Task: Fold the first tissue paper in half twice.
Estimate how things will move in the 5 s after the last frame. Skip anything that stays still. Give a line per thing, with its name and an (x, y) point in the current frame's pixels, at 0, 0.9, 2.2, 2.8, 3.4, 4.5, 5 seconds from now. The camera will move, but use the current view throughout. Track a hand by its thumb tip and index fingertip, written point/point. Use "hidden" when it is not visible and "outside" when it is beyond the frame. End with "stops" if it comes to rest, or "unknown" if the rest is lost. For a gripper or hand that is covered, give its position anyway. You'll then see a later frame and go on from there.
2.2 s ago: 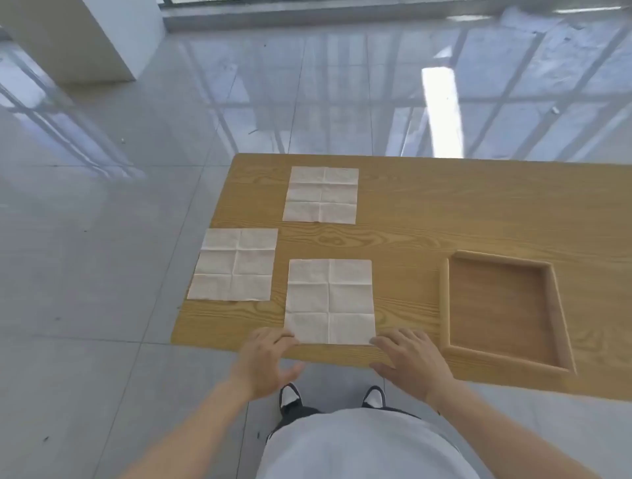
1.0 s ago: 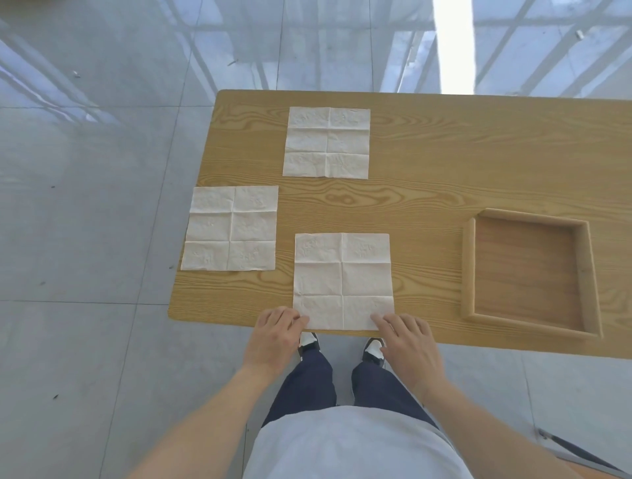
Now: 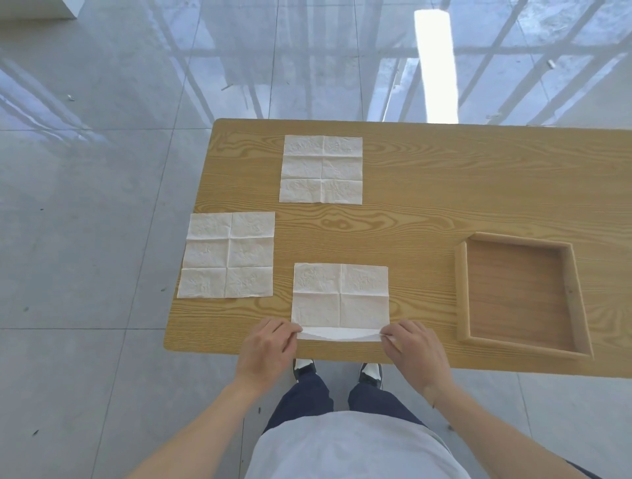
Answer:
left hand: (292, 338)/(298, 332) (295, 293)/(300, 288) (310, 300)/(309, 289) (306, 295)/(307, 294) (308, 291)/(310, 293) (348, 328)/(338, 293) (326, 326)/(314, 293)
right hand: (385, 340)/(384, 339) (381, 289)/(378, 288) (373, 299)/(373, 288) (374, 296)/(373, 296) (382, 303)/(383, 303) (348, 330)/(352, 297) (357, 329)/(373, 297)

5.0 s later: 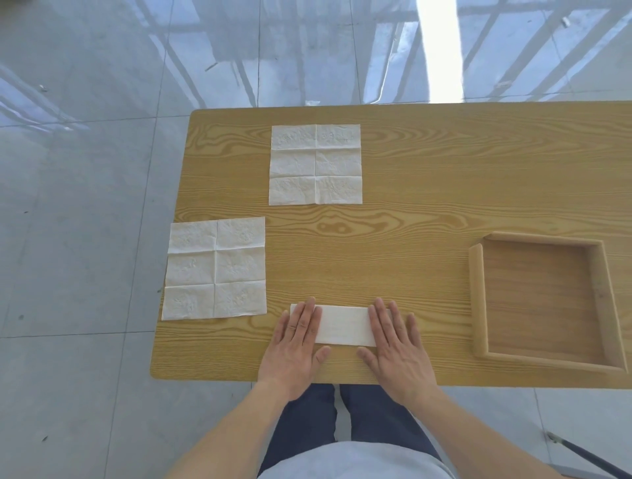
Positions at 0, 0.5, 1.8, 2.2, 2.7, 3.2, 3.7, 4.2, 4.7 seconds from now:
white tissue paper: (344, 326) (344, 326) (366, 326) (379, 326) (378, 325) (372, 325) (369, 309) (361, 277) (361, 276)
left hand: (328, 346)/(312, 307) (306, 331)/(292, 297) (348, 321)/(346, 301) (383, 326)/(381, 305) (389, 331)/(384, 311) (375, 362)/(363, 320) (365, 339)/(355, 299) (351, 302)/(344, 265) (341, 311)/(329, 279)
right hand: (362, 346)/(378, 309) (388, 355)/(408, 315) (397, 361)/(418, 317) (397, 361)/(419, 315) (397, 360)/(419, 315) (375, 364)/(381, 320) (376, 340)/(380, 297) (365, 306)/(373, 266) (365, 312)/(364, 288)

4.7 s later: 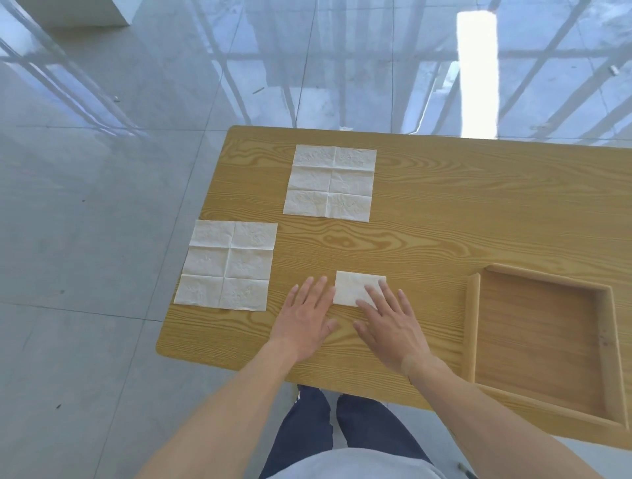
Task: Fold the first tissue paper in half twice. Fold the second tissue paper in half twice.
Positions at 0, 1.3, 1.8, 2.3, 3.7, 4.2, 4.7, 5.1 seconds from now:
white tissue paper: (228, 264) (228, 264) (230, 264) (230, 299) (231, 303) stops
left hand: (333, 318)/(327, 287) (176, 302)/(182, 293) (185, 315)/(193, 296) (182, 362)/(188, 336) (189, 308)/(190, 308) (194, 301)/(198, 293) (203, 308)/(206, 290) (202, 304)/(205, 294)
right hand: (355, 322)/(359, 301) (242, 307)/(251, 298) (246, 331)/(249, 304) (236, 377)/(252, 342) (265, 329)/(266, 332) (270, 313)/(274, 321) (261, 328)/(266, 306) (265, 319)/(266, 310)

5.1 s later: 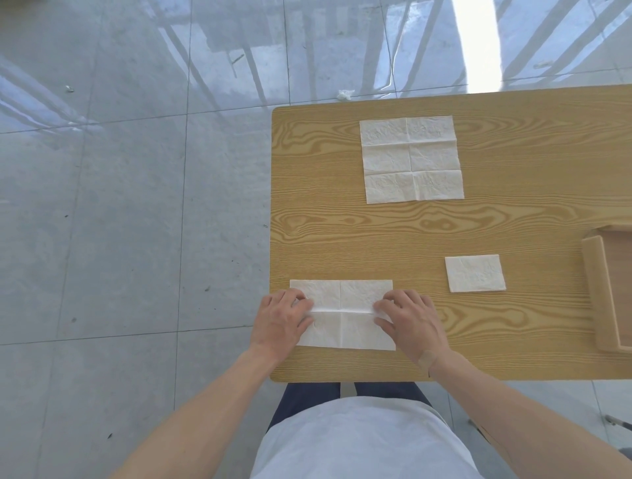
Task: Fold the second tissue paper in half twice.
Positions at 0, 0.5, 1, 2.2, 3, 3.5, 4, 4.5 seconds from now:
white tissue paper: (342, 314) (344, 315) (348, 286) (342, 307) (343, 308) (341, 304) (341, 300) (372, 300)
left hand: (307, 320)/(307, 309) (304, 312)/(305, 312) (303, 287)/(305, 288) (351, 328)/(339, 290) (305, 317)/(290, 284) (304, 305)/(295, 294) (303, 300)/(301, 288) (364, 295)/(361, 282)
right hand: (382, 323)/(381, 313) (380, 314)/(380, 316) (393, 290)/(391, 288) (348, 331)/(355, 293) (380, 321)/(394, 287) (404, 330)/(424, 291) stops

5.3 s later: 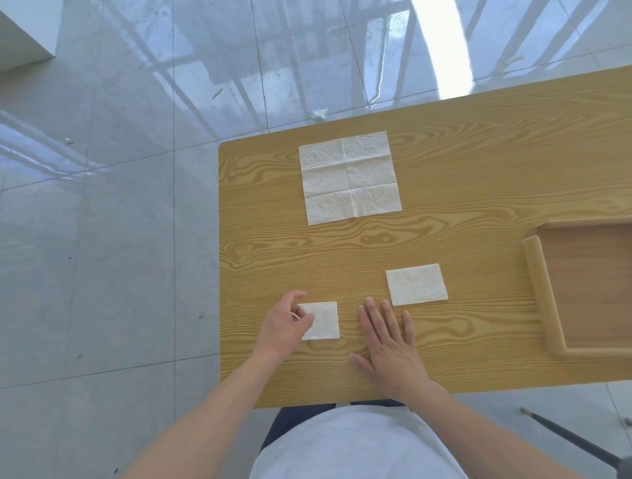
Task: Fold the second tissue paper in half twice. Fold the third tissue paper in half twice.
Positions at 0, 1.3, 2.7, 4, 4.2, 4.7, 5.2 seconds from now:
white tissue paper: (317, 321) (309, 317) (423, 286) (416, 284) stops
left hand: (307, 314)/(304, 297) (287, 317)/(286, 314) (399, 290)/(396, 292) (393, 287)/(389, 289) (391, 288)/(387, 290) (374, 290)/(371, 292) (321, 273)/(320, 270)
right hand: (352, 350)/(366, 307) (326, 315)/(334, 311) (449, 285)/(447, 278) (442, 281)/(443, 278) (441, 281)/(443, 278) (443, 271)/(448, 269) (398, 239)/(398, 229)

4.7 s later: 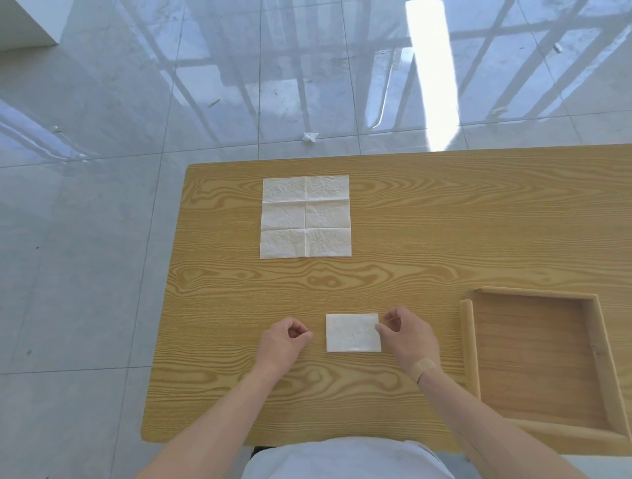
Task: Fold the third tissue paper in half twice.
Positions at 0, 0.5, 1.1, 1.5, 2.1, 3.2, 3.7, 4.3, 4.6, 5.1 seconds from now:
white tissue paper: (306, 215) (306, 215) (306, 215) (307, 218) (303, 223) (293, 228) stops
left hand: (312, 334)/(308, 336) (262, 309)/(262, 306) (266, 265)/(262, 249) (266, 255)/(263, 253) (259, 249)/(260, 250) (253, 236)/(252, 235) (258, 241)/(254, 227) (284, 260)/(276, 232) (262, 259)/(253, 231) (266, 239)/(266, 226)
right hand: (379, 324)/(384, 322) (341, 286)/(345, 274) (332, 263)/(338, 241) (340, 257)/(343, 249) (357, 259)/(341, 251) (331, 229)/(330, 231) (324, 235)/(325, 218) (305, 254)/(322, 224) (323, 251)/(342, 223) (321, 240)/(323, 225)

